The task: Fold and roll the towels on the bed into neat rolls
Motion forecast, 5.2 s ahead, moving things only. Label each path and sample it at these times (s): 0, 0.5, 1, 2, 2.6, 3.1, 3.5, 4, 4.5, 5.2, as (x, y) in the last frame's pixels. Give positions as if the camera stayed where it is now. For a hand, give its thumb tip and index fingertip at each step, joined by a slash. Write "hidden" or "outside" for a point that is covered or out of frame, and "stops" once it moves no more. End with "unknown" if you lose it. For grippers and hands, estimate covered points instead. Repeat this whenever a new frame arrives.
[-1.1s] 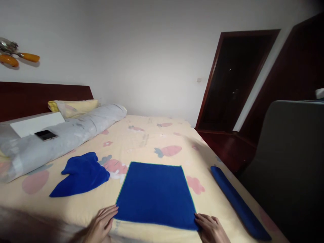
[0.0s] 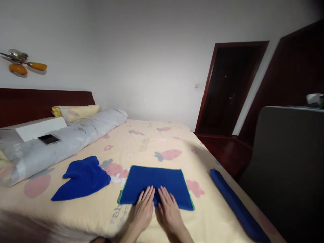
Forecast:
left hand: (148, 203)/(152, 189) (131, 207)/(133, 192) (124, 207)/(129, 198) (123, 191)/(124, 188) (127, 206)/(133, 193) (124, 189)/(126, 189) (126, 181)/(128, 181) (152, 194)/(156, 180) (138, 193)/(141, 182) (126, 189)/(134, 183)
right hand: (162, 206)/(160, 190) (180, 214)/(180, 198) (187, 214)/(184, 202) (191, 203)/(191, 200) (186, 213)/(181, 200) (189, 197)/(186, 197) (188, 189)/(185, 188) (160, 194)/(157, 182) (173, 196)/(173, 186) (186, 195)/(181, 189)

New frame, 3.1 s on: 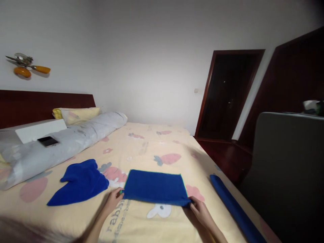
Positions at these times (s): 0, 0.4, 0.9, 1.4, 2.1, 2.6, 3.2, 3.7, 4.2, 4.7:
blue towel with green trim: (155, 187) (155, 185) (155, 183) (155, 183) (155, 185) (155, 201) (155, 200) (155, 198) stops
left hand: (122, 194)/(124, 193) (125, 185)/(127, 185) (150, 199)/(155, 185) (136, 197)/(140, 186) (124, 194)/(133, 188) (117, 212)/(127, 206) (121, 200)/(125, 194) (120, 196)/(123, 189) (149, 208)/(155, 193) (133, 207)/(138, 193)
right hand: (189, 202)/(185, 202) (187, 194)/(184, 193) (158, 199)/(156, 186) (172, 202)/(172, 190) (186, 200)/(180, 194) (192, 220)/(186, 212) (189, 206)/(186, 201) (188, 201)/(186, 196) (154, 210)/(153, 194) (177, 212)/(174, 197)

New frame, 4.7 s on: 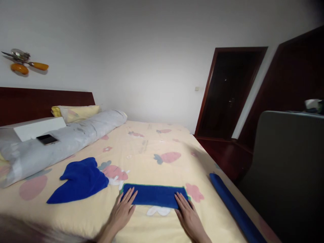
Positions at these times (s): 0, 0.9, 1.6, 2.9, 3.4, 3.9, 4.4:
blue towel with green trim: (155, 195) (155, 187) (155, 185) (155, 184) (156, 192) (170, 177) (179, 187)
left hand: (133, 205)/(138, 191) (129, 181)/(128, 177) (151, 191)/(154, 179) (127, 188)/(134, 179) (126, 191)/(134, 184) (156, 208)/(158, 200) (167, 228)/(168, 211)
right hand: (177, 210)/(174, 196) (184, 187)/(182, 182) (158, 190)/(157, 179) (180, 192)/(176, 184) (188, 200)/(183, 196) (186, 151)/(180, 142) (188, 156)/(180, 149)

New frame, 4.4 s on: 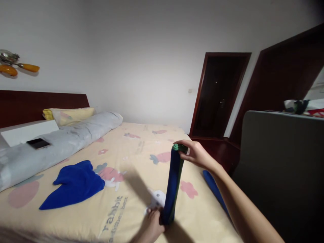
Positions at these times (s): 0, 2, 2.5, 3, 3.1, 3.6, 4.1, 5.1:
blue towel with green trim: (173, 184) (216, 201) stops
blue towel: (77, 185) (77, 185) (77, 180) (116, 191) (125, 196) (133, 202) (138, 202) (137, 204)
blue towel with white tag: hidden hidden hidden (147, 193) (158, 199) (160, 206) (164, 208) (167, 208)
left hand: (163, 225)/(164, 209) (100, 196)/(102, 188) (89, 182)/(90, 181) (141, 179)/(142, 182) (152, 186)/(153, 190) (159, 208)/(159, 208) (134, 177)/(135, 179) (126, 181)/(127, 178)

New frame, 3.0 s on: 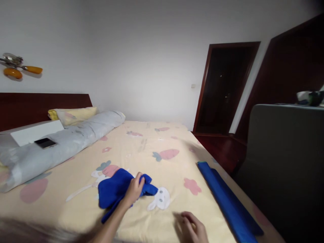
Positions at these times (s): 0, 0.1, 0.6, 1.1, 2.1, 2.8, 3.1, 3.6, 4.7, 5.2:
blue towel: (119, 188) (128, 193) (137, 199) (141, 199) (140, 201) (91, 189) (77, 186) (68, 189) stops
blue towel with white tag: (150, 190) (161, 197) (163, 203) (167, 205) (170, 204) (174, 201) (174, 202) (176, 201) (152, 199) (147, 198)
left hand: (144, 177)/(145, 179) (155, 183)/(156, 187) (162, 204)/(162, 205) (137, 175)/(138, 176) (130, 178)/(130, 176) unknown
right hand: (183, 217)/(181, 216) (171, 209)/(167, 205) (166, 208)/(165, 194) (183, 192)/(179, 185) (181, 198)/(181, 188) (199, 193)/(200, 187) (199, 192)/(204, 184) (149, 185)/(152, 185) (191, 182)/(190, 184) (209, 192)/(206, 191)

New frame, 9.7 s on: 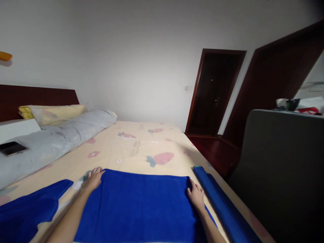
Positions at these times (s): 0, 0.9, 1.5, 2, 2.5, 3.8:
left hand: (96, 179)/(104, 172) (75, 216)/(73, 212) (61, 226)/(61, 232) (52, 232)/(54, 236) (69, 224)/(67, 212) (140, 199)/(140, 187)
right hand: (190, 188)/(191, 180) (197, 212)/(196, 206) (212, 225)/(214, 230) (215, 227)/(219, 236) (206, 220)/(205, 214) (148, 202)/(147, 189)

